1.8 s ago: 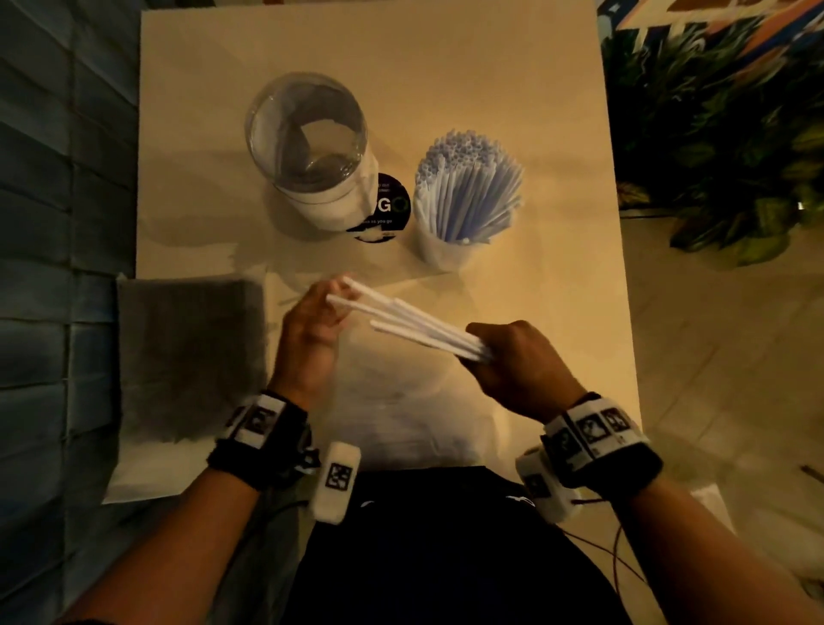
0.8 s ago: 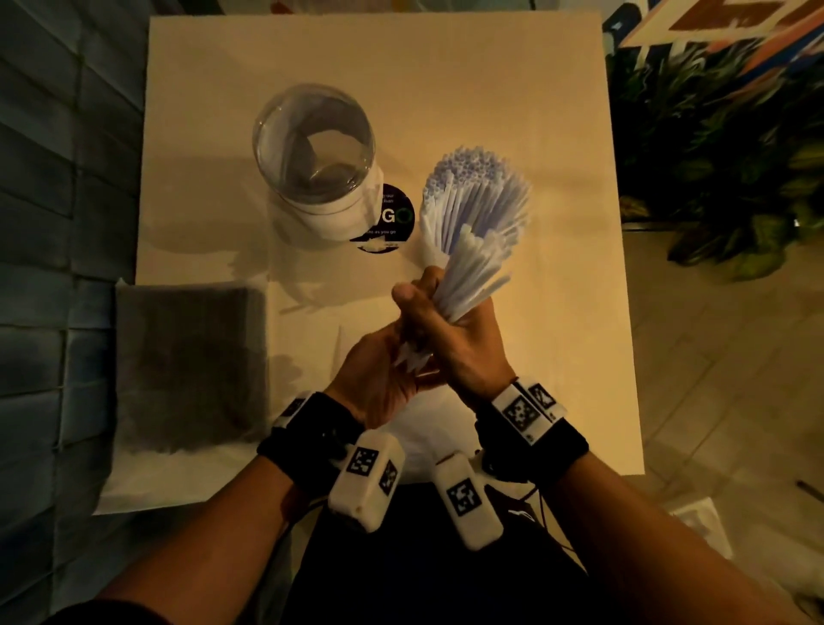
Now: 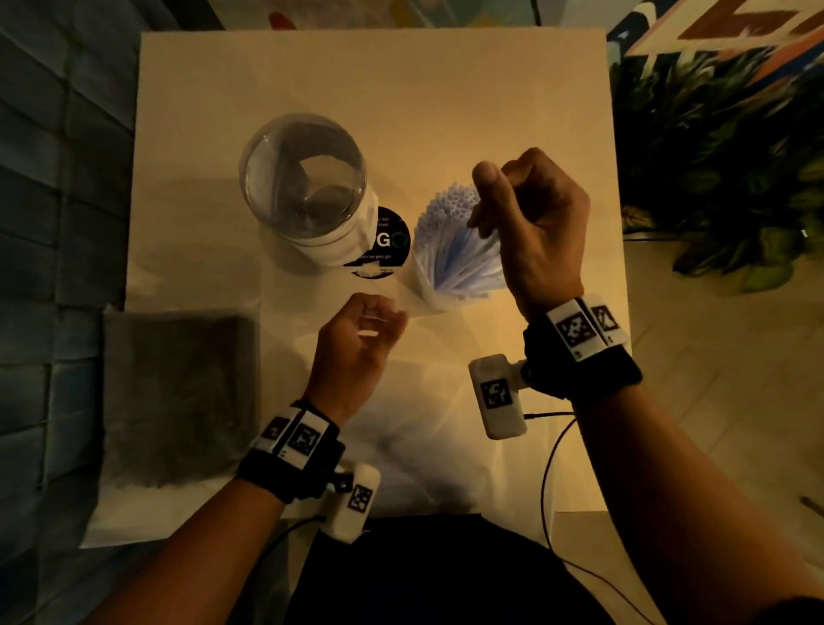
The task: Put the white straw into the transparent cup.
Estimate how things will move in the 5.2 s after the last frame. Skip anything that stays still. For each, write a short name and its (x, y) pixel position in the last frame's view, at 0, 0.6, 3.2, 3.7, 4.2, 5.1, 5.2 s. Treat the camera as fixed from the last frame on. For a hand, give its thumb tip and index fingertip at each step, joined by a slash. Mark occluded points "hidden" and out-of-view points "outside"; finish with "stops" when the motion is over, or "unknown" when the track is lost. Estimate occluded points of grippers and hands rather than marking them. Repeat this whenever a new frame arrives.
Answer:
bunch of white straws: hidden hidden hidden hidden hidden (465, 361) (427, 349)
clear plastic straw bag: (418, 438) (418, 438) (403, 440) (409, 439) (405, 436) (410, 441) (410, 453)
left hand: (407, 313)/(395, 309) (475, 284)/(435, 203) (388, 465)/(367, 369) (390, 462)/(367, 368) (379, 451)/(347, 362) (389, 435)/(359, 351) (405, 428)/(367, 345)
right hand: (480, 167)/(484, 198) (476, 304)/(507, 213) unknown

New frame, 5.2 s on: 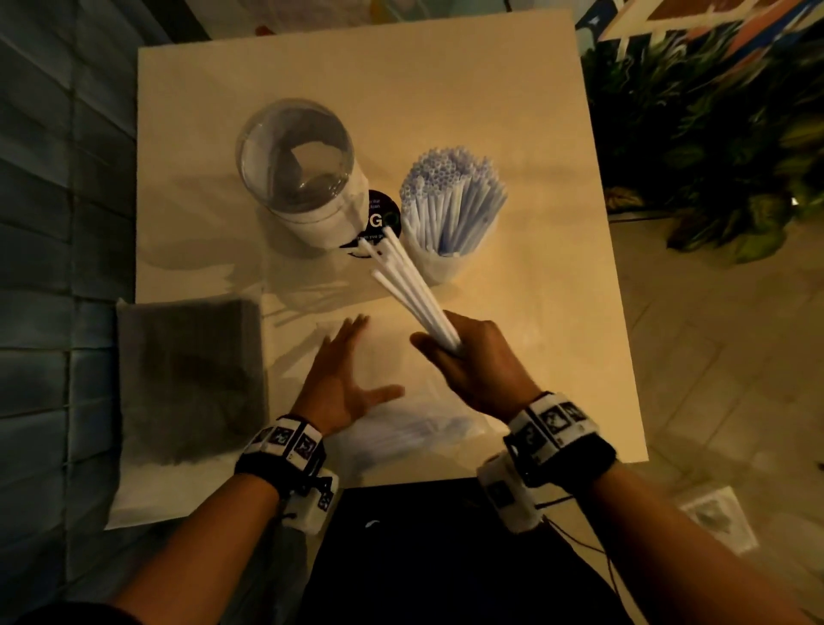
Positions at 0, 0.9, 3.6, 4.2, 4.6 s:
bunch of white straws: (418, 296) (359, 288) hidden hidden hidden
clear plastic straw bag: (412, 399) (412, 399) (407, 391) (404, 393) (407, 383)
left hand: (407, 388)/(366, 315) (344, 226)/(324, 279) (386, 447)/(374, 355) (387, 445)/(371, 353) (380, 436)/(355, 344)
right hand: (413, 339)/(435, 351) (455, 269)/(410, 297) unknown

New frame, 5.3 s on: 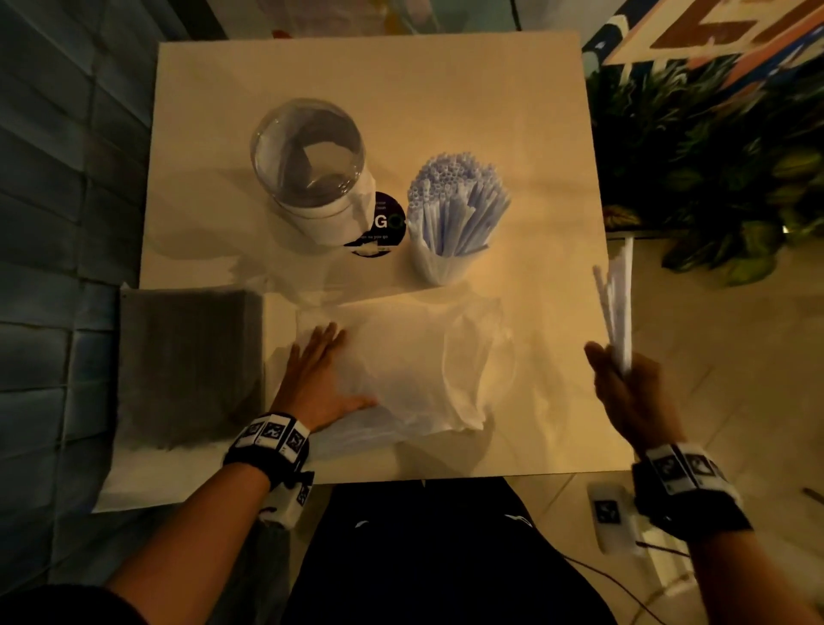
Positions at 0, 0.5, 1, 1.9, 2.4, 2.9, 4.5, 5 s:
bunch of white straws: (619, 322) (399, 187) (427, 167) hidden hidden hidden hidden hidden
clear plastic straw bag: (399, 367) (423, 350) (423, 350) (423, 350) (423, 350) (423, 350) (408, 376) (407, 377)
left hand: (380, 395)/(342, 323) (433, 109)/(419, 125) (479, 84)/(434, 159) (459, 249)/(402, 192) (475, 221)/(439, 172) (437, 284)/(406, 213) (377, 435)/(375, 350) (378, 434)/(373, 346)
right hand: (588, 350)/(595, 385) (408, 227)/(406, 246) (532, 203)/(544, 191) (455, 256)/(482, 174) (439, 228)/(458, 170) (487, 258)/(539, 180) unknown

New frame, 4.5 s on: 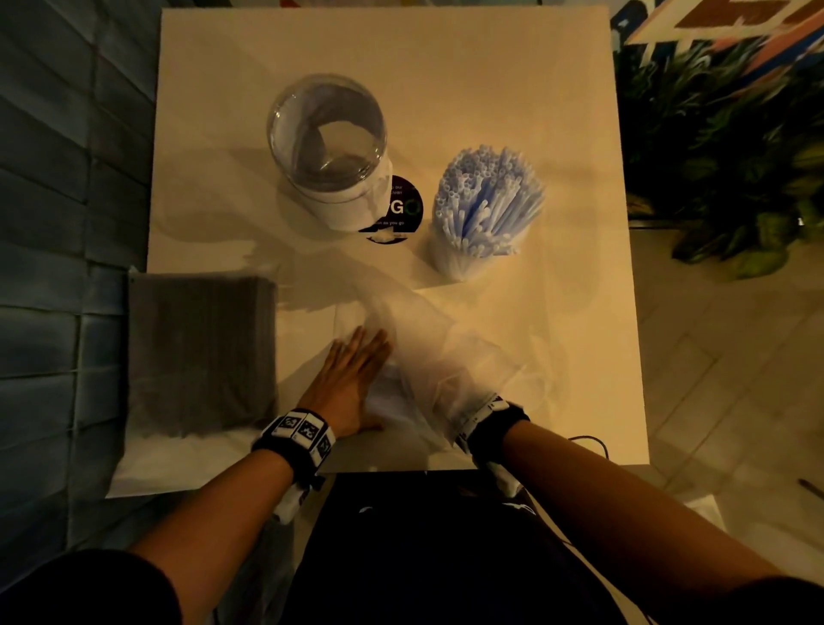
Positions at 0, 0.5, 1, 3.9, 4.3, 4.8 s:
bunch of white straws: hidden hidden hidden (624, 177) (581, 165) (529, 191)
clear plastic straw bag: (425, 367) (423, 368) (416, 353) (474, 319) stops
left hand: (391, 426)/(389, 340) (392, 425)/(388, 336) (385, 400)/(358, 322) (506, 251)/(454, 279) (482, 249)/(439, 285) (479, 264)/(429, 264)

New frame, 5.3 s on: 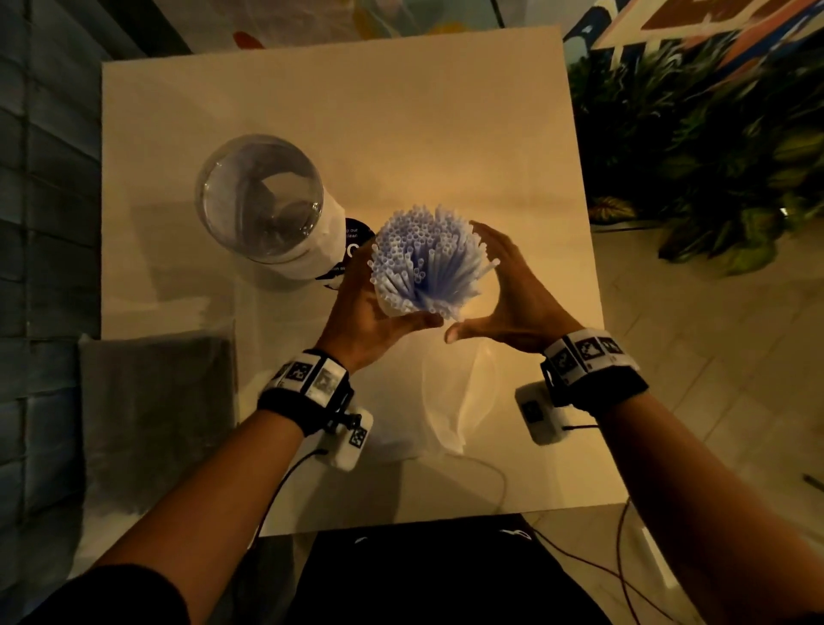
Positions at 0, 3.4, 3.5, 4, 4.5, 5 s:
bunch of white straws: hidden hidden hidden (587, 390) (543, 208) (499, 182)
clear plastic straw bag: (412, 393) (377, 397) (378, 399) (391, 395) (396, 403) (396, 403)
left hand: (443, 311)/(398, 234) (352, 441)/(323, 366) (350, 444)/(319, 366) (362, 442)/(320, 357) (439, 307)/(362, 231) (431, 257)/(407, 225)
right hand: (439, 329)/(463, 228) (409, 429)/(417, 395) (425, 431)/(431, 420) (579, 434)/(595, 458) (451, 255)/(467, 296) (418, 220)/(429, 250)

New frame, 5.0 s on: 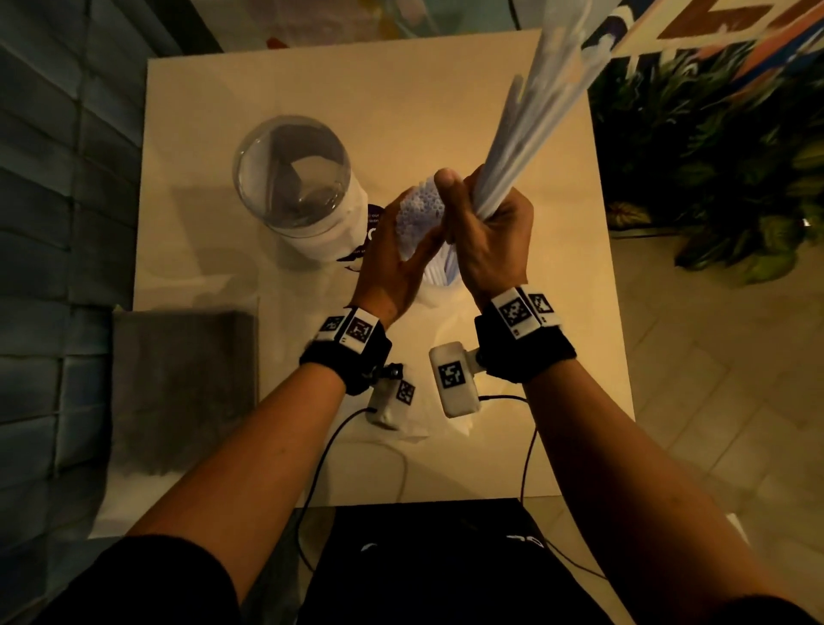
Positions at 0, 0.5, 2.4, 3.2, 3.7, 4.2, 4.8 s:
bunch of white straws: (521, 142) (469, 231) hidden hidden hidden hidden hidden
bunch of white straws: hidden hidden hidden hidden (506, 398) (688, 374) (570, 239)
clear plastic straw bag: (412, 361) (412, 361) (386, 379) (404, 399) (415, 412) (449, 407) (447, 416)
left hand: (452, 224)/(429, 199) (425, 221)/(411, 199) (370, 430)/(353, 365) unknown
right hand: (442, 183)/(452, 208) (474, 157)/(480, 173) unknown

